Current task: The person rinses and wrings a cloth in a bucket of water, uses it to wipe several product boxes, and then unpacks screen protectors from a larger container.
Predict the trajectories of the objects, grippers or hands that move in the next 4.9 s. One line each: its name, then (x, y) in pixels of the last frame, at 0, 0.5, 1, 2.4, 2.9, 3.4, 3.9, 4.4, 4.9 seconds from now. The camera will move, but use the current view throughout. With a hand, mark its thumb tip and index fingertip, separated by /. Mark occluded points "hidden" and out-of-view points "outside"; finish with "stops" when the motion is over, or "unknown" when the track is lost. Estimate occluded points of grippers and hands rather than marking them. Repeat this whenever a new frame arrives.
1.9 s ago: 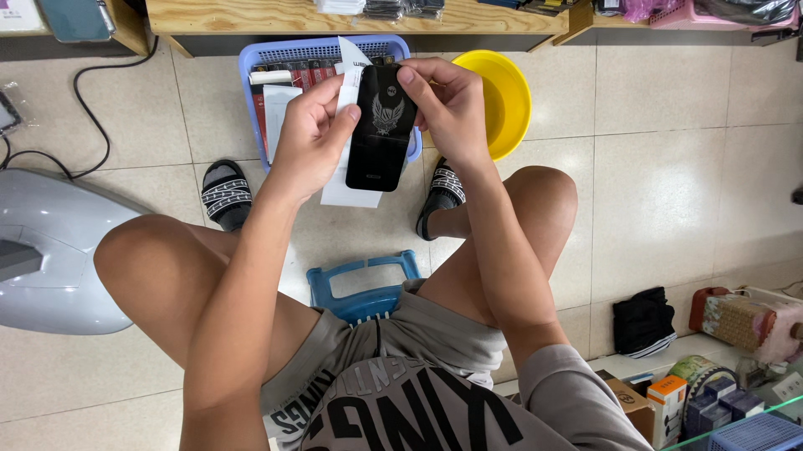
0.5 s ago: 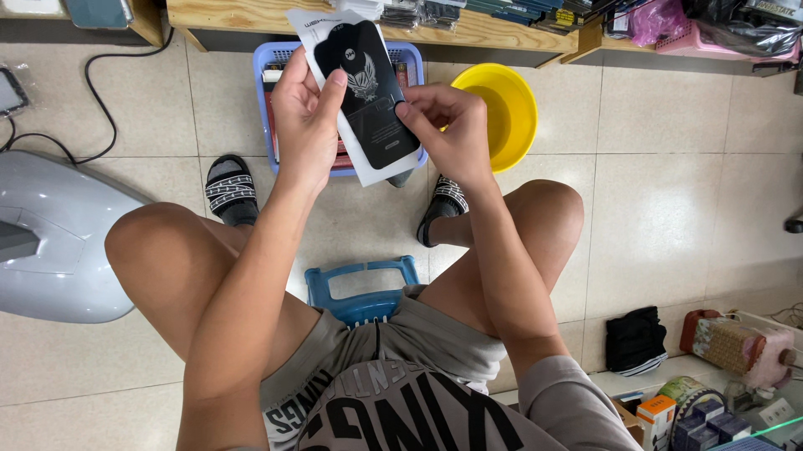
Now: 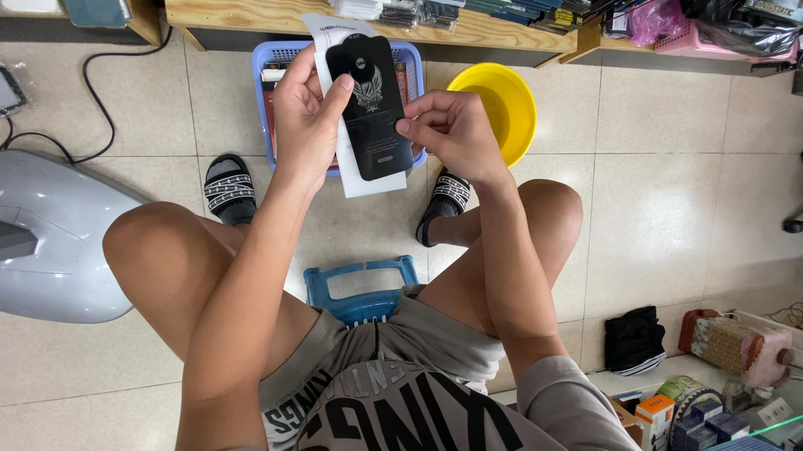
black screen protector with wing logo: (370, 108) (372, 103) (382, 97) (384, 102) (447, 82) (514, 77) (519, 79) (507, 86) (489, 87)
white translucent sleeve: (351, 110) (358, 101) (364, 109) (359, 112) (356, 115) (390, 148) (393, 160) (398, 178) (400, 180)
left hand: (352, 76)/(342, 39) (355, 75)/(350, 40) (381, 99)/(374, 50) (359, 84)/(364, 63) (346, 78)/(353, 61) (391, 104)/(398, 109) (408, 123)/(405, 131) (423, 144)/(419, 141) (430, 149)/(423, 156)
right hand: (398, 127)/(405, 120) (401, 129)/(405, 122) (406, 122)/(413, 121) (384, 113)/(407, 66) (427, 98)/(439, 48) (589, 59)/(515, 29) (594, 56)/(517, 32) (579, 49)/(486, 47) (554, 46)/(463, 44)

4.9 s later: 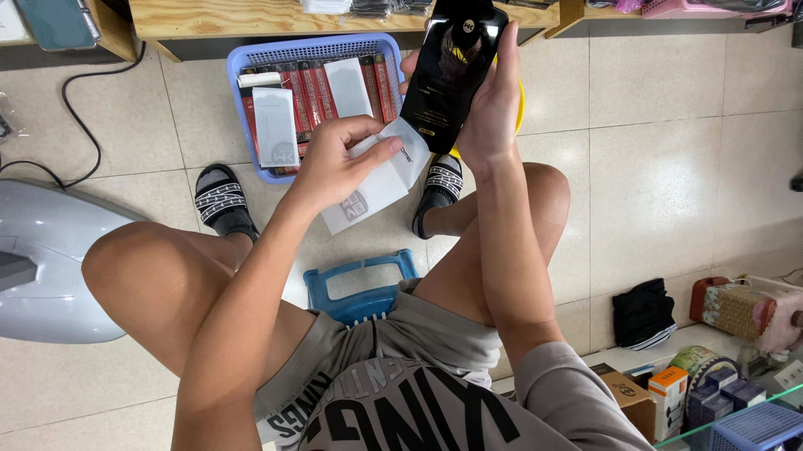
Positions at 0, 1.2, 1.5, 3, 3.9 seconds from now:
black screen protector with wing logo: (453, 75) (438, 70) (443, 71) (396, 96) hidden
white translucent sleeve: (375, 178) (376, 176) (378, 181) (376, 185) (349, 153)
left hand: (402, 144)/(397, 151) (389, 129)/(393, 134) (385, 123)/(396, 131) (378, 123)/(387, 126) (339, 88)/(338, 80)
right hand: (513, 26)/(422, 32) (491, 40)/(407, 30) (503, 39)/(414, 42) (449, 62)/(412, 21) (356, 121)/(349, 89)

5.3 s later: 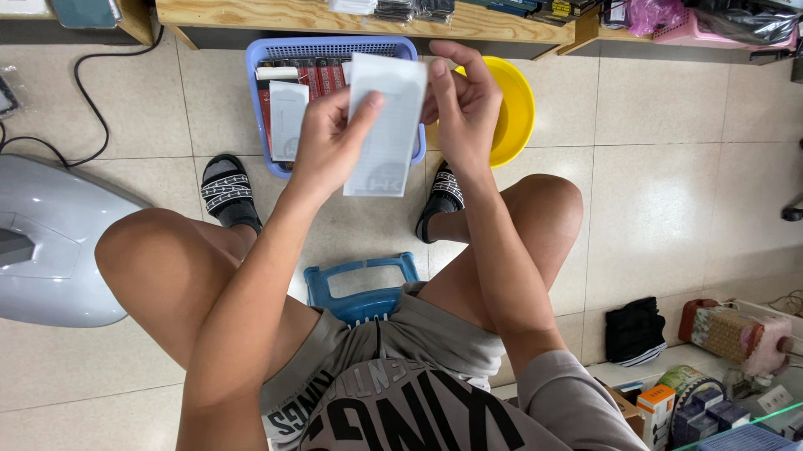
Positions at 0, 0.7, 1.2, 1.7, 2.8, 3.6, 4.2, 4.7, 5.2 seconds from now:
white translucent sleeve: (385, 125) (372, 57) (369, 100) (359, 85) stops
white translucent sleeve: (287, 119) (287, 119) (287, 119) (281, 116) (280, 105) (335, 90) (382, 117) (415, 146) (397, 148)
black screen protector with wing logo: hidden hidden hidden hidden hidden hidden (383, 39) (437, 78) (529, 56)
left hand: (383, 102)/(398, 105) (274, 55)/(287, 52) (373, 124)/(381, 122) (403, 156)/(410, 155) (393, 138)/(400, 129) (329, 54)/(341, 64) (385, 86)/(380, 108) (414, 139)/(413, 137) (391, 140)/(385, 154)
right hand: (431, 66)/(429, 50) (403, 72)/(399, 72) (386, 111)/(391, 111) (305, 118)/(318, 125) (297, 112)/(307, 115) (366, 166)/(379, 186) (419, 106)/(408, 124) (466, 75)/(459, 85) (601, 54)/(580, 55)

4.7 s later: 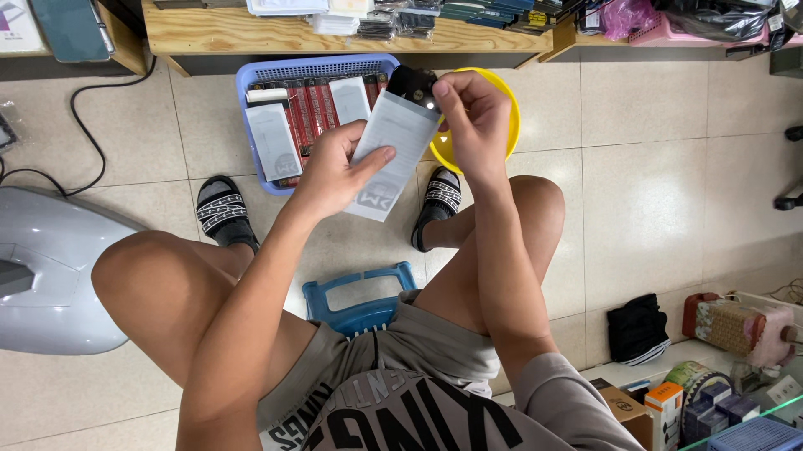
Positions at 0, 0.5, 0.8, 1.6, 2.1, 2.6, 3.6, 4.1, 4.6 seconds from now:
white translucent sleeve: (390, 155) (383, 159) (368, 125) (331, 102) (281, 107) (269, 102) (328, 130) (348, 126) (343, 127)
black screen protector with wing logo: (412, 90) (495, 65) (394, 144) (362, 117) (341, 101) (344, 98) (385, 140) stops
left hand: (393, 149)/(393, 148) (373, 152)/(368, 166) (354, 115)/(363, 99) (337, 102)/(344, 117) (309, 87)/(318, 101) (307, 87)/(327, 84) (363, 123)/(365, 142) stops
right hand: (438, 86)/(433, 96) (562, 60)/(544, 62) (444, 88)/(438, 99) (418, 90)/(402, 91) (380, 125)/(379, 111) (377, 131)/(379, 112) (407, 97)/(417, 100) (441, 85)/(418, 95) (433, 85)/(424, 90)

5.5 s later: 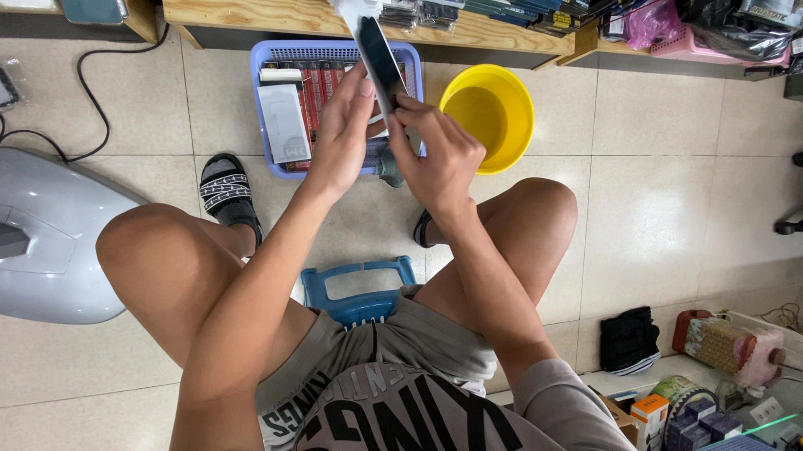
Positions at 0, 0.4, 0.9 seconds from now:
white translucent sleeve: (371, 65) (359, 82) (350, 99)
black screen protector with wing logo: (383, 69) (371, 88) (366, 107)
left hand: (367, 84)/(387, 62) (362, 80)/(372, 61) (365, 75)/(357, 62)
right hand: (400, 114)/(401, 115) (401, 104)/(413, 89) (393, 129)/(398, 109)

